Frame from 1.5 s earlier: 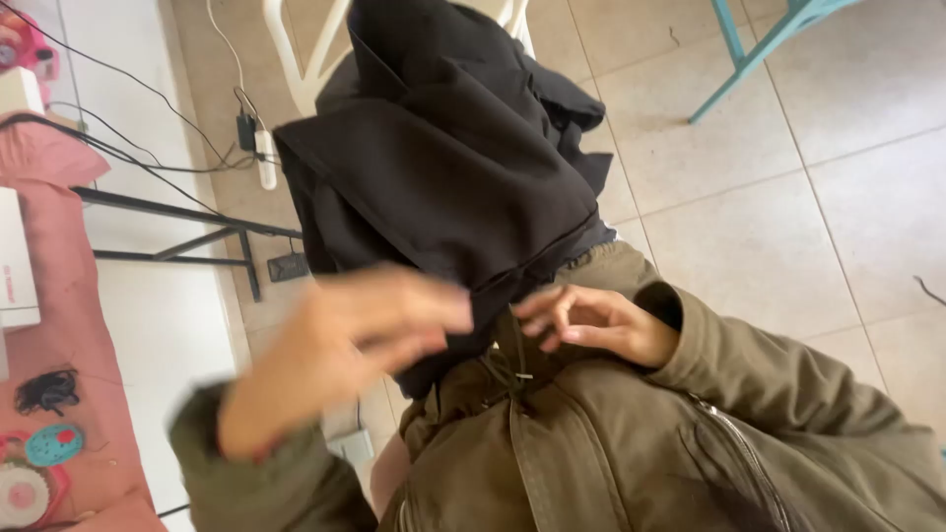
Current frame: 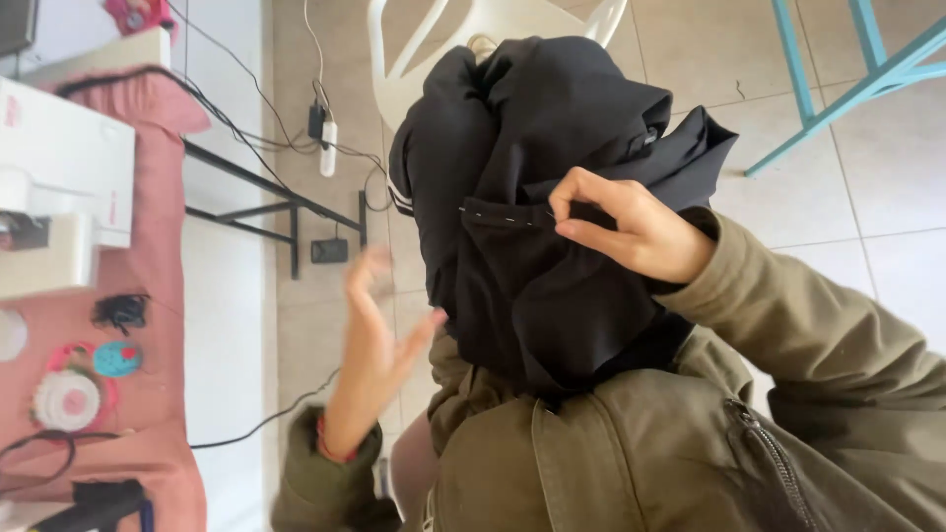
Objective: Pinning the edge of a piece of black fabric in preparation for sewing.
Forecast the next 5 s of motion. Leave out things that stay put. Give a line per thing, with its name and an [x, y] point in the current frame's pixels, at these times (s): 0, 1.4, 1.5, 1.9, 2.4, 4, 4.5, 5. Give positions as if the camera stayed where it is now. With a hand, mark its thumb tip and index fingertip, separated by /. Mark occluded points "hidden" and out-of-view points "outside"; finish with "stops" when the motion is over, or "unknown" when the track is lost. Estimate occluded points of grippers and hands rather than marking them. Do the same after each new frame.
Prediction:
black fabric garment with pinned hem: [547, 236] [568, 233] [568, 232] [569, 227] [575, 223] [388, 352] [496, 194] [536, 160]
left hand: [444, 312]/[395, 260] [502, 255]/[486, 181] [501, 255]/[486, 181] [493, 230]/[486, 190] [540, 204]/[514, 223] [452, 297]/[456, 276] [438, 168]/[448, 169] [539, 133]/[563, 118]
right hand: [560, 233]/[563, 225] [613, 45]/[617, 46] unknown

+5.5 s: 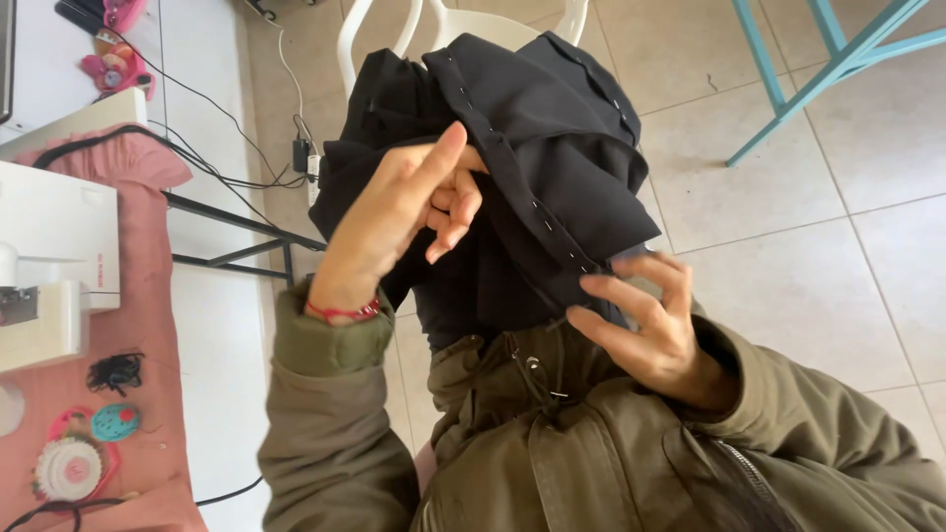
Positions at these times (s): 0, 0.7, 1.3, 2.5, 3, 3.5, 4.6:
black fabric garment with pinned hem: [510, 185] [503, 186] [472, 223] [388, 240] [456, 237] [470, 236] [480, 218]
thin silver sewing needle: hidden [567, 319] [582, 304] hidden hidden hidden [577, 278]
left hand: [449, 129]/[491, 184] [450, 53]/[476, 59] [432, 278]/[426, 242] [222, 264]/[220, 229] [483, 277]/[472, 252] [492, 286]/[518, 264] [515, 298]/[542, 285]
right hand: [597, 327]/[578, 314] [601, 334]/[588, 313] [609, 300]/[599, 287] unknown

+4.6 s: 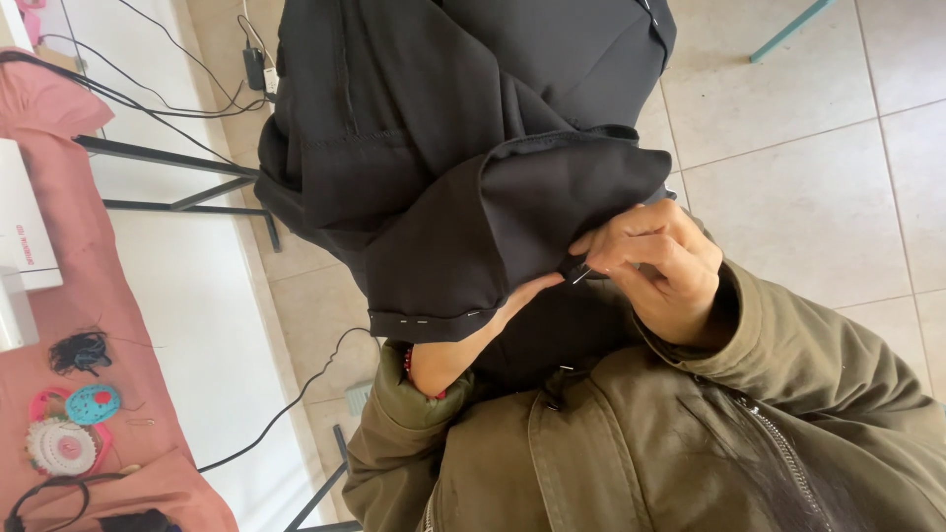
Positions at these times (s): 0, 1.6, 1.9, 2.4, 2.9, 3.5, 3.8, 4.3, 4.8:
black fabric garment with pinned hem: [458, 192] hidden hidden [491, 200] [493, 200] [490, 202] [485, 202] [489, 203] [488, 209]
thin silver sewing needle: [582, 275] [634, 230] [630, 260] [624, 310] [625, 306] [623, 308] [621, 310] [624, 315] hidden
right hand: [598, 247]/[607, 251] [640, 205]/[658, 202] [724, 217]/[748, 217] [647, 286]/[656, 286] [659, 279]/[654, 284] [649, 286]/[648, 288] [643, 294]/[642, 290] [643, 295]/[646, 293] [644, 295]/[648, 294]

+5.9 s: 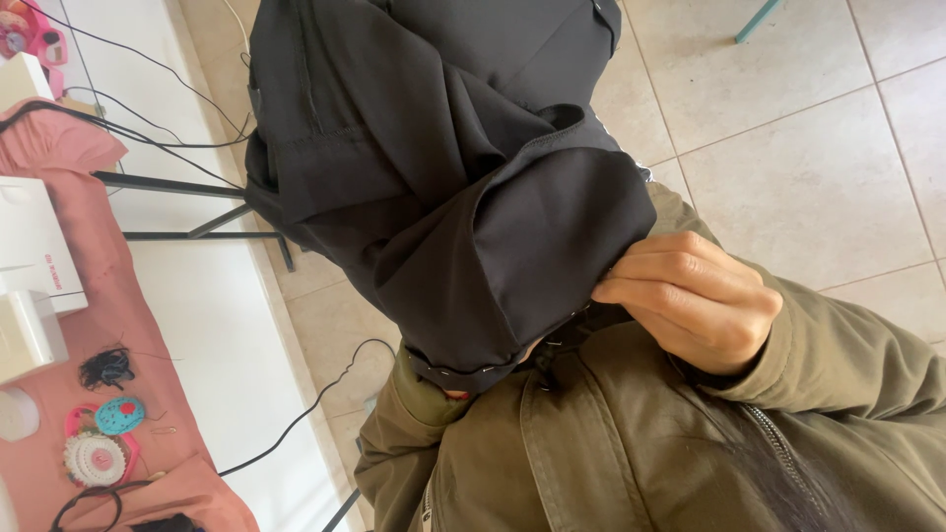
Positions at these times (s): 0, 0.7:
right hand: [608, 277]/[608, 274] [566, 315]/[563, 305]

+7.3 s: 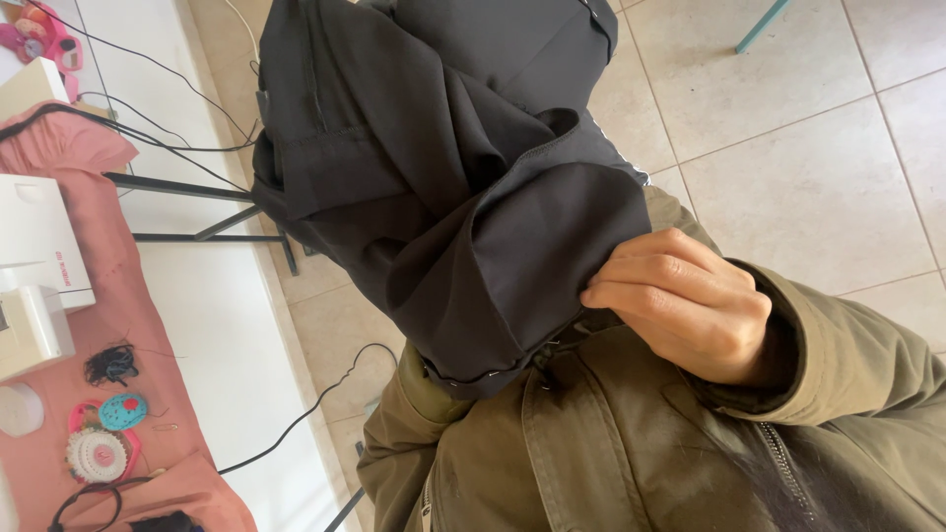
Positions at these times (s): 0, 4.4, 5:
black fabric garment with pinned hem: [455, 207] [441, 230] [441, 228]
right hand: [604, 284]/[600, 282] [615, 374]/[607, 362] [579, 339]/[593, 343]

